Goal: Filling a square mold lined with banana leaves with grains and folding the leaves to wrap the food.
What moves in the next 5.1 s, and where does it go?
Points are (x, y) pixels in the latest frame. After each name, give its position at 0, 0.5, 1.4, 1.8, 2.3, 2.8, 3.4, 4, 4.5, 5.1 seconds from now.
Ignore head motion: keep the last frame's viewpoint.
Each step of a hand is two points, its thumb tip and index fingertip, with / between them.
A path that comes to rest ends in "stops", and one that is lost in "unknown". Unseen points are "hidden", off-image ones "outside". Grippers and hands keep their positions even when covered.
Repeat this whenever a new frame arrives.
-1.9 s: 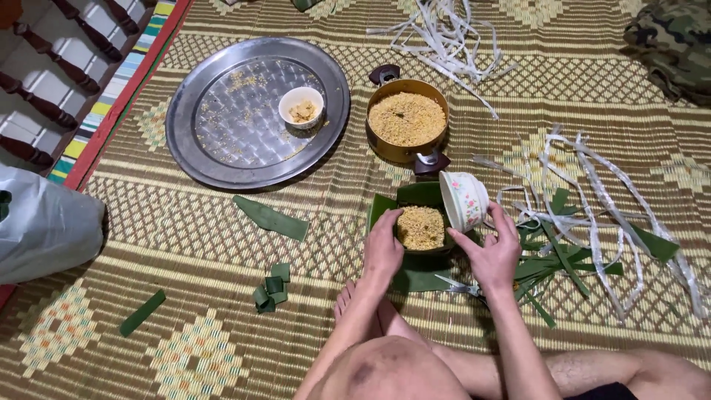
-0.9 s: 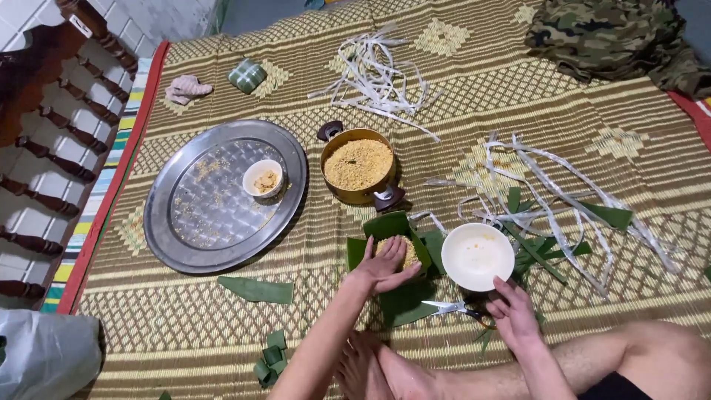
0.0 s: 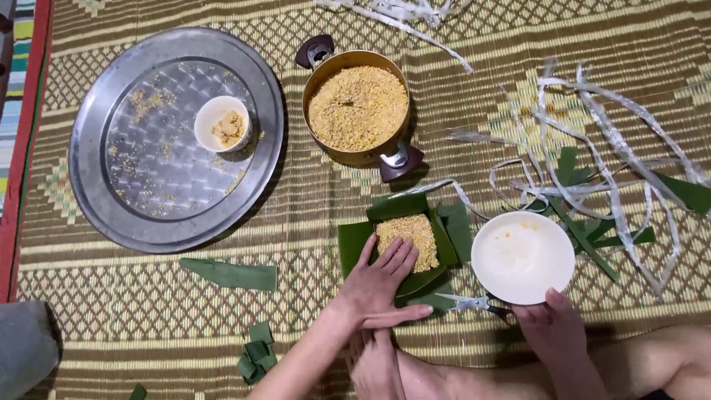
white bowl with pink floral pattern: (522, 258) (519, 256) (509, 258) (512, 258) (502, 258) (498, 256) (531, 254) (528, 257) (512, 250) (513, 256)
left hand: (427, 314)/(418, 252) (425, 323)/(431, 264) (433, 274)/(399, 236) (370, 299)/(407, 263) (388, 263)/(410, 232) (386, 266)/(402, 246) (402, 311)/(397, 268) (425, 304)/(410, 264) (444, 285)/(417, 262) (441, 270)/(413, 241)
right hand: (549, 299)/(542, 280) (547, 294)/(538, 274) (537, 290)/(519, 268) (539, 292)/(522, 264) (531, 290)/(514, 265) (529, 287)/(512, 274) (558, 294)/(536, 258) (555, 295)/(534, 255) (543, 284)/(522, 257) (542, 295)/(521, 261)

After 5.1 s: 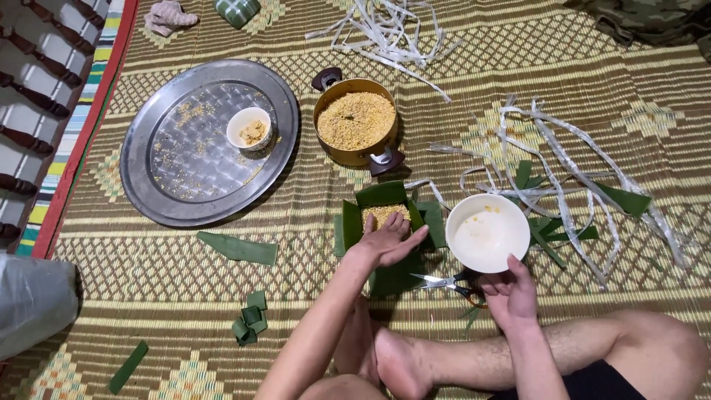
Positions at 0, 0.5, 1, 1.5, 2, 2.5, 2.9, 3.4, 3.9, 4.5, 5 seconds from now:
white bowl with pink floral pattern: (488, 233) (489, 234) (483, 234) (477, 239) (484, 244) (484, 250) (483, 237) (480, 233) (483, 236) (489, 256) (478, 249)
left hand: (425, 234)/(405, 223) (415, 224)/(405, 219) (402, 233)/(399, 215) (400, 234)/(403, 219) (395, 230)/(399, 230) (394, 245)/(406, 226) (406, 251)/(402, 237) (405, 248)/(402, 230) (393, 228)/(395, 217) (381, 233)/(389, 229) (389, 238)/(397, 227)
right hand: (510, 262)/(496, 241) (512, 264)/(499, 249) (508, 263)/(497, 250) (502, 266)/(490, 253) (508, 269)/(493, 260) (509, 274)/(497, 267) (506, 264)/(494, 254) (500, 257)/(493, 251) (499, 256)/(499, 254) (511, 282)/(505, 277) (503, 278)/(497, 266)

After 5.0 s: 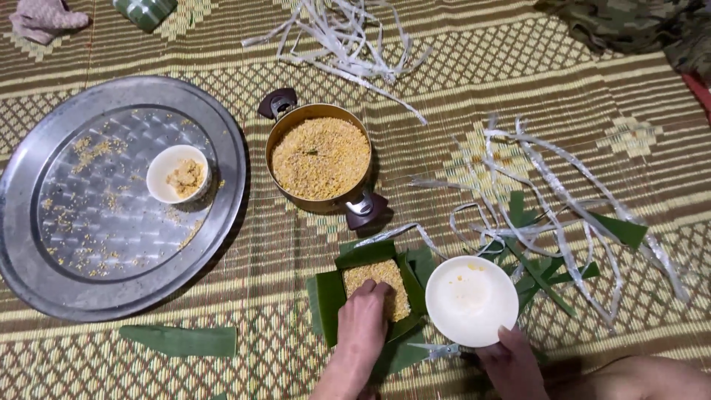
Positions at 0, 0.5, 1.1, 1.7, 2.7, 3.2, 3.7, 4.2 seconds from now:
white bowl with pink floral pattern: (471, 301) (402, 287) (429, 153) stops
left hand: (376, 309)/(385, 295) (365, 301)/(363, 294) (342, 306)/(340, 271) (326, 306)/(310, 289) (323, 310)/(310, 289) stops
right hand: (501, 334)/(490, 317) (424, 331)/(433, 278) (449, 163)/(445, 166) (390, 335)/(368, 284) (359, 340)/(353, 286) (354, 329)/(368, 271) (364, 357)/(364, 300) (408, 353)/(376, 288)

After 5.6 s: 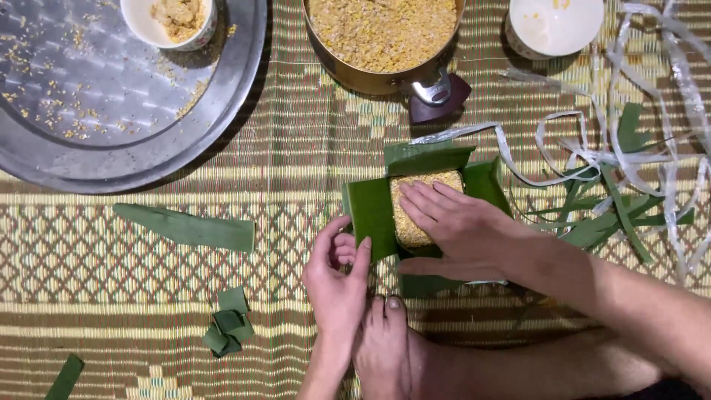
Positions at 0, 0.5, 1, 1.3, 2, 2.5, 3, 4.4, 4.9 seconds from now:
white bowl with pink floral pattern: (554, 24) (554, 24) (554, 24) (554, 24) (554, 24) (554, 24) (554, 24) (447, 192) outside
left hand: (367, 249)/(351, 220) (374, 253)/(359, 223) (377, 249)/(356, 214) (472, 252)/(477, 214) (464, 292)/(443, 215) (431, 241)/(449, 223) (442, 214)/(449, 193) (412, 227)/(391, 208) (386, 163)/(383, 168)
right hand: (408, 274)/(405, 196) (419, 261)/(439, 192) (420, 265)/(444, 200) (440, 286)/(445, 231) (433, 268)/(449, 203) (470, 228)/(456, 216) (470, 220)/(461, 191) (522, 247)/(501, 197) (461, 3)/outside

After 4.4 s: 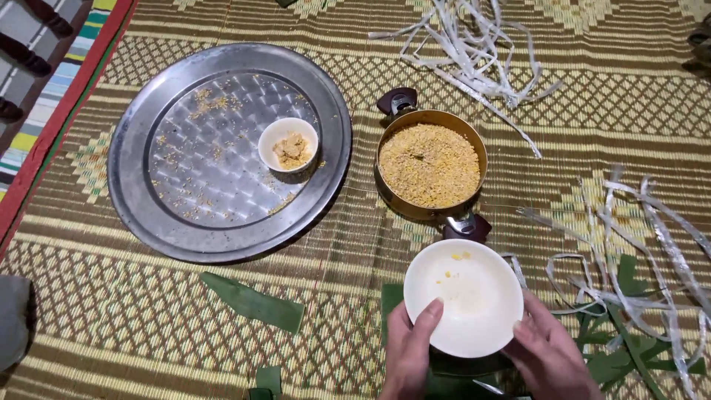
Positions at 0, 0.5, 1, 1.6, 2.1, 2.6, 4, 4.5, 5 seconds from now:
white bowl with pink floral pattern: (463, 298) (471, 164) (446, 162) (499, 290) (500, 321) (430, 164) (564, 351) (488, 325) (535, 321)
left hand: (438, 309)/(420, 302) (424, 260)/(421, 265) (419, 295)/(405, 273) (407, 321)/(397, 301) (400, 326)/(397, 310) (414, 339)/(408, 325) (402, 387)/(392, 351) (405, 334)/(395, 298) (458, 368)/(469, 341)
right hand: (516, 334)/(502, 301) (473, 181)/(493, 146) (466, 155)/(467, 162) (528, 338)/(546, 286) (504, 379)/(535, 329) (430, 189)/(454, 153) outside/(580, 369) (495, 382)/(541, 336) (564, 376)/(606, 343)

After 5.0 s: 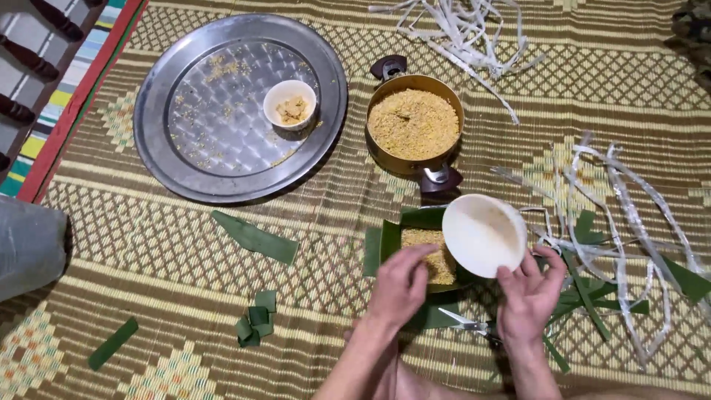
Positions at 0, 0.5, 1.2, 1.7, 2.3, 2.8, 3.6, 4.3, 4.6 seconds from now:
white bowl with pink floral pattern: (484, 236) (531, 150) (511, 150) stops
left hand: (420, 267)/(430, 248) (470, 300)/(444, 249) (474, 284)/(451, 240) (461, 316)/(447, 264) (455, 309)/(442, 261) (478, 302)/(453, 262) (479, 291)/(457, 250) (466, 279)/(431, 243) (476, 285)/(447, 247)
right hand: (501, 273)/(536, 248) (561, 161)/(550, 164) (553, 254)/(544, 243) (525, 258)/(519, 243) (513, 264)/(507, 247) (511, 265)/(496, 251) (501, 271)/(484, 259) (499, 273)/(483, 264) (496, 275)/(479, 265)

